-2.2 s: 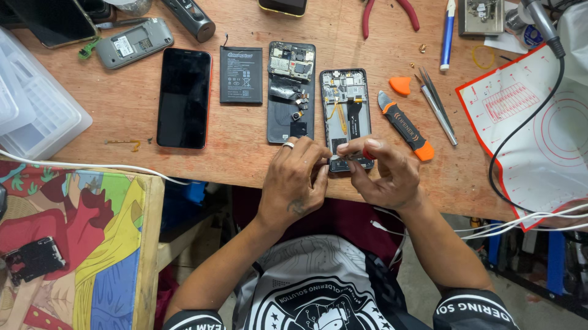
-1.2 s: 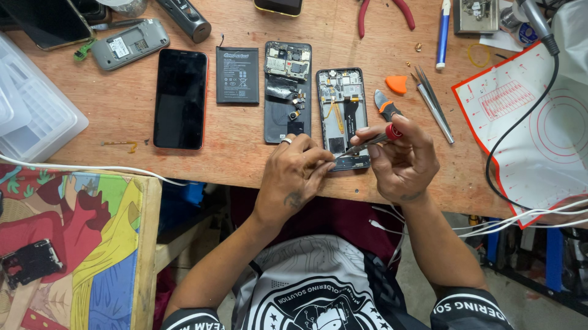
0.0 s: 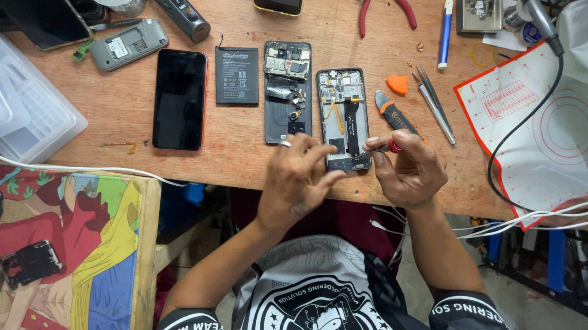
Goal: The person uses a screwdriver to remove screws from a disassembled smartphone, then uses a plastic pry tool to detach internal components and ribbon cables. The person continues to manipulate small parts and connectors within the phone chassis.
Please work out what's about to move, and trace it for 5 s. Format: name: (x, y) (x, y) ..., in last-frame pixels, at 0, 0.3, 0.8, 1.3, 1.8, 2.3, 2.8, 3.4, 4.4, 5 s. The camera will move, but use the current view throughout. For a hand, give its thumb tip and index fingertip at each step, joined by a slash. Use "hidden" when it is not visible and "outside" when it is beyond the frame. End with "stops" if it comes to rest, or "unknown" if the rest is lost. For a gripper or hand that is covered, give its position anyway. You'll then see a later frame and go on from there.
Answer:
right hand: (376, 153)/(398, 132) (366, 155)/(395, 136) (365, 157)/(382, 139) (366, 152)/(396, 135) (360, 153)/(390, 144) (365, 152)/(390, 141) (364, 154)/(386, 142) (372, 154)/(395, 137) (358, 159)/(385, 148) (386, 156)/(395, 137)

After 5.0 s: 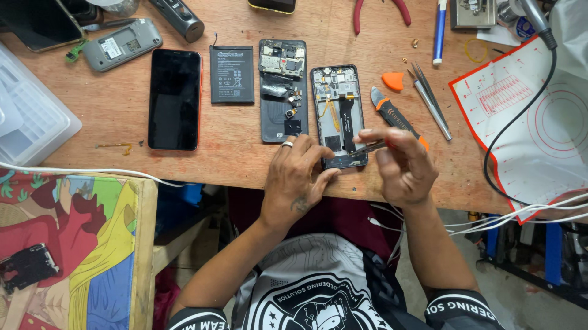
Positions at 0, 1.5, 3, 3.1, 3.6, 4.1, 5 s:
red-capped precision screwdriver: (370, 147) (381, 148) (391, 147) (390, 147) (390, 147) (390, 147) (382, 145)
left hand: (338, 174)/(328, 158) (355, 173)/(343, 154) (355, 155)/(347, 154) (354, 153)/(348, 151) (349, 166)/(345, 164) (353, 163)/(347, 155) (347, 159)/(345, 151)
right hand: (382, 153)/(391, 134) (385, 152)/(402, 132) (390, 148)/(416, 129) (387, 149)/(415, 129) (380, 148)/(413, 131) (378, 150)/(408, 131) (376, 149)/(399, 124)

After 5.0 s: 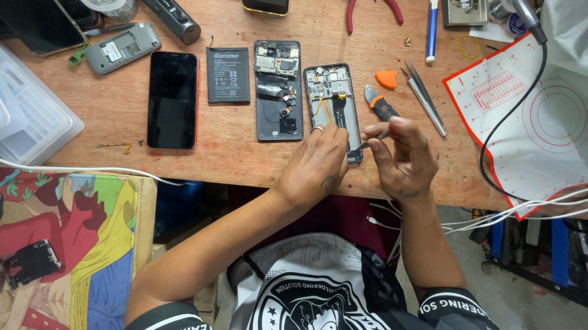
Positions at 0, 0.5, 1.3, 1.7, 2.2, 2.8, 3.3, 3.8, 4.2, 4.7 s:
left hand: (342, 155)/(340, 147) (348, 157)/(342, 146) (303, 130)/(297, 132) (281, 116)/(277, 114) (278, 121)/(274, 113) (348, 171)/(342, 156) (342, 168)/(342, 151) (340, 168)/(341, 153) (339, 168)/(340, 153) (348, 165)/(341, 149)
right hand: (370, 144)/(391, 118) (358, 147)/(385, 133) (365, 147)/(394, 124) (367, 146)/(396, 122) (367, 145)/(395, 121) (362, 146)/(377, 128) (383, 148)/(400, 127) (374, 158)/(393, 136) (375, 152)/(392, 133) (378, 159)/(396, 131)

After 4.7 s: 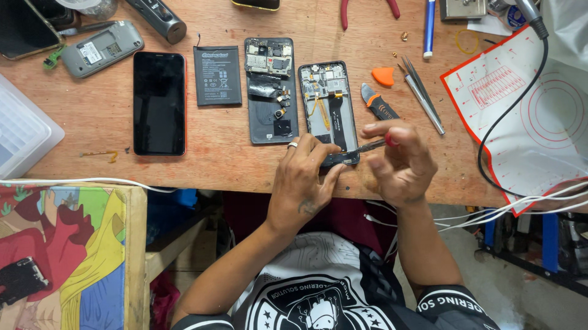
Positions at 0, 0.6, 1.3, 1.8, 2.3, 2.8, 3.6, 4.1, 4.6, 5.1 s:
red-capped precision screwdriver: (370, 147) (377, 142) (391, 141) (390, 144) (386, 146) (384, 144) (381, 144) stops
left hand: (344, 167)/(336, 150) (353, 163)/(347, 150) (353, 160)/(348, 153) (348, 162)/(346, 153) (344, 157)/(349, 151) (346, 158)/(349, 148) (340, 159)/(343, 147) (343, 165)/(344, 151) stops
right hand: (375, 161)/(394, 133) (382, 149)/(401, 127) (398, 142)/(424, 123) (396, 145)/(420, 129) (391, 147)/(414, 132) (388, 147)/(408, 133) (388, 146)/(412, 131) (382, 148)/(405, 131) (383, 148)/(407, 131) (371, 152)/(401, 135)

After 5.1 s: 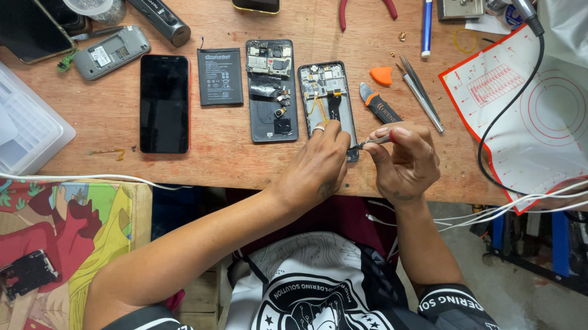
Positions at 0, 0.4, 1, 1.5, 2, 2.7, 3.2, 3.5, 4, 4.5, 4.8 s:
red-capped precision screwdriver: (375, 141) (375, 143) (373, 143) (376, 140) (387, 141) (381, 142) stops
left hand: (340, 162)/(342, 149) (342, 161)/(343, 150) (341, 161)/(341, 150) (341, 160)/(341, 149) (346, 155)/(345, 149) (344, 159)/(349, 147) (345, 161)/(347, 146) (341, 155)/(346, 142) (269, 113)/(263, 113) (335, 172)/(327, 155) (333, 172)/(329, 154)
right hand: (367, 148)/(395, 130) (374, 145)/(398, 130) (372, 144)/(393, 128) (384, 143)/(404, 124) (397, 139)/(416, 123) (382, 144)/(400, 127) (381, 144)/(398, 129) (383, 144)/(399, 129) (384, 142)/(399, 126) (368, 147)/(404, 125) (367, 150)/(397, 131)

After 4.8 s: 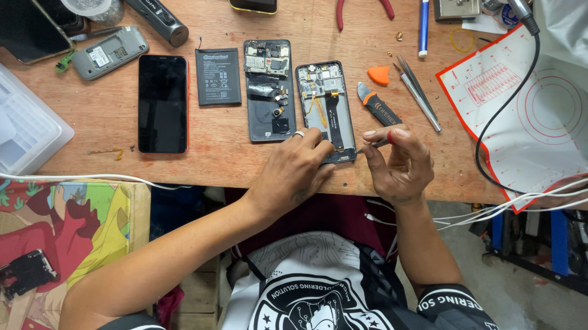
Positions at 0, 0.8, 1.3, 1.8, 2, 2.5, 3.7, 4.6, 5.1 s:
left hand: (331, 171)/(327, 153) (332, 169)/(326, 153) (331, 168)/(327, 152) (332, 170)/(326, 155) (332, 170)/(326, 153) (332, 169)/(327, 153) (351, 166)/(350, 152) (288, 129)/(294, 130) (272, 122)/(272, 118)
right hand: (364, 149)/(394, 130) (349, 151)/(391, 135) (360, 162)/(381, 140) (375, 146)/(392, 130) (368, 165)/(391, 141) (385, 149)/(395, 131) (373, 149)/(402, 131) (374, 151)/(403, 133) (362, 154)/(383, 137)

